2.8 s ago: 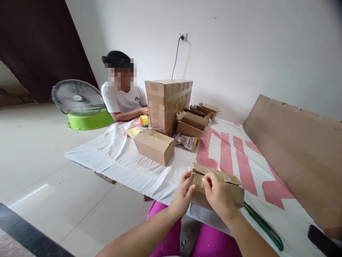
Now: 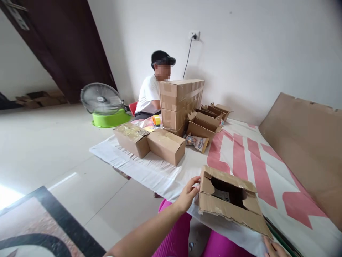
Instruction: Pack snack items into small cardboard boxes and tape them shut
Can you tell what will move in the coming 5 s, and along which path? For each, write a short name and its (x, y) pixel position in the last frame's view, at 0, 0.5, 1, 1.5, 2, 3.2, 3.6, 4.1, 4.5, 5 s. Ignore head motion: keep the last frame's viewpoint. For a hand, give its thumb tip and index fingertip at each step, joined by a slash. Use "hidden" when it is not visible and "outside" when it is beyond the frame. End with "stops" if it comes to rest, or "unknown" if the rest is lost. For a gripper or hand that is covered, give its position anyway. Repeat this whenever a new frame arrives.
small cardboard box with worn flaps: (230, 200) (230, 201) (228, 200) (212, 195) (216, 198) (216, 192) stops
green and white snack pack: (222, 196) (222, 196) (222, 196) (222, 196) (222, 196) (222, 196) (222, 196) (222, 196) (222, 196) (212, 190)
left hand: (199, 186)/(200, 178) (196, 188)/(198, 182) (203, 196)/(207, 192) (191, 178)/(192, 171) (189, 195)/(192, 190) (195, 180)/(192, 175) (207, 183)/(211, 183) (202, 182)/(203, 160) (202, 184)/(203, 161) (201, 185)/(202, 163)

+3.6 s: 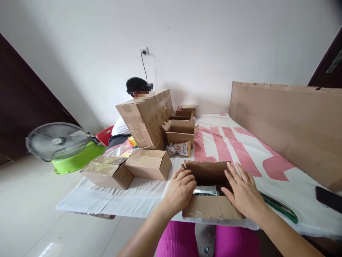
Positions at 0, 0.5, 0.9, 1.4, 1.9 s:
small cardboard box with worn flaps: (208, 190) (209, 187) (210, 188) (209, 187) (207, 183)
green and white snack pack: (205, 191) (205, 191) (205, 191) (201, 190) (200, 180)
left hand: (194, 186)/(199, 183) (192, 186)/(187, 164) (193, 188)/(188, 165) (192, 189)/(187, 167) (197, 196)/(196, 194)
right hand: (223, 185)/(223, 173) (225, 180)/(229, 162) (228, 177)/(229, 168) (217, 194)/(208, 184) (211, 184)/(208, 177)

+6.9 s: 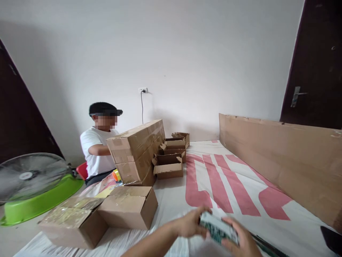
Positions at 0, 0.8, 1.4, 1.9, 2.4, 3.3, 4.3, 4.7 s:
small plain taped cardboard box: (129, 206) (129, 206) (129, 206) (129, 206) (131, 208) hidden (179, 216) (212, 233)
small cardboard box covered in shiny tape: (74, 222) (74, 222) (74, 222) (74, 222) (74, 222) (83, 221) (122, 221) (124, 222)
green and white snack pack: (218, 228) (197, 211) (183, 193) (164, 180) stops
right hand: (223, 238)/(221, 219) (203, 211)/(204, 202) (187, 191)/(188, 187) (178, 202)/(179, 192) (184, 237)/(183, 220) unknown

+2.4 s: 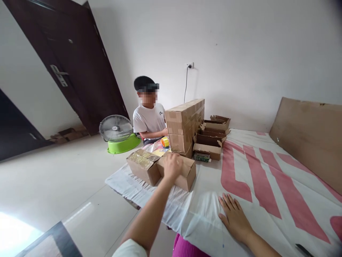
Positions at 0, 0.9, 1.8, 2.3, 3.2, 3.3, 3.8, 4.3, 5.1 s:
small plain taped cardboard box: (178, 171) hidden (217, 193) (253, 225) (256, 220) (256, 221) (255, 219) (260, 220) (271, 226)
small cardboard box covered in shiny tape: (144, 166) (148, 167) (175, 178) stops
green utility knife: (306, 251) (306, 251) (306, 251) (306, 251) (265, 205) (255, 202) (297, 217) outside outside
left hand: (181, 160)/(181, 158) (145, 154)/(137, 149) (203, 188)/(203, 175) (237, 231)/(242, 209) (234, 223)/(242, 215) (234, 223)/(241, 215) (233, 222)/(241, 215) (232, 221)/(241, 215) (238, 249)/(234, 223)

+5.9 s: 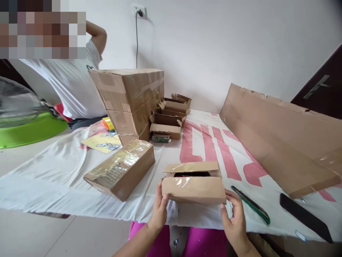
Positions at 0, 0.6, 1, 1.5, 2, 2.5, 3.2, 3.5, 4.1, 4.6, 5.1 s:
small plain taped cardboard box: (193, 183) (206, 185) (205, 185) (204, 183) (203, 184) (204, 184) (205, 184) (205, 184) (205, 180) stops
left hand: (169, 193)/(168, 178) (180, 187)/(183, 180) (182, 185)/(184, 182) (182, 187)/(183, 183) (182, 187)/(183, 183) (182, 187)/(182, 184) (184, 186)/(183, 183) (184, 186)/(183, 183) (186, 186)/(184, 184) (188, 186)/(186, 186) (193, 183)/(192, 179)
right hand: (223, 204)/(224, 195) (226, 200)/(234, 184) (216, 190)/(214, 184) (205, 180)/(201, 182) (202, 178)/(196, 178) (216, 159)/(213, 159) (211, 185)/(204, 183) (205, 184)/(202, 188) (207, 173)/(206, 178) (213, 173)/(211, 175) (211, 177)/(207, 173)

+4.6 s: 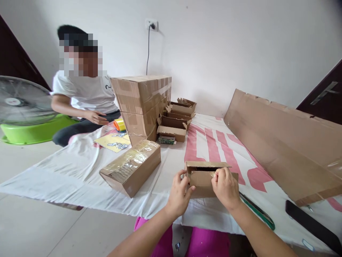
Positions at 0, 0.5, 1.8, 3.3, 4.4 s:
left hand: (193, 185)/(191, 186) (198, 183)/(197, 179) (197, 180)/(196, 186) (196, 181)/(199, 176) (193, 179)/(194, 179)
right hand: (218, 174)/(216, 176) (216, 178)/(212, 174) (223, 176)/(223, 181) (225, 170)/(224, 174) (252, 169)/(248, 170)

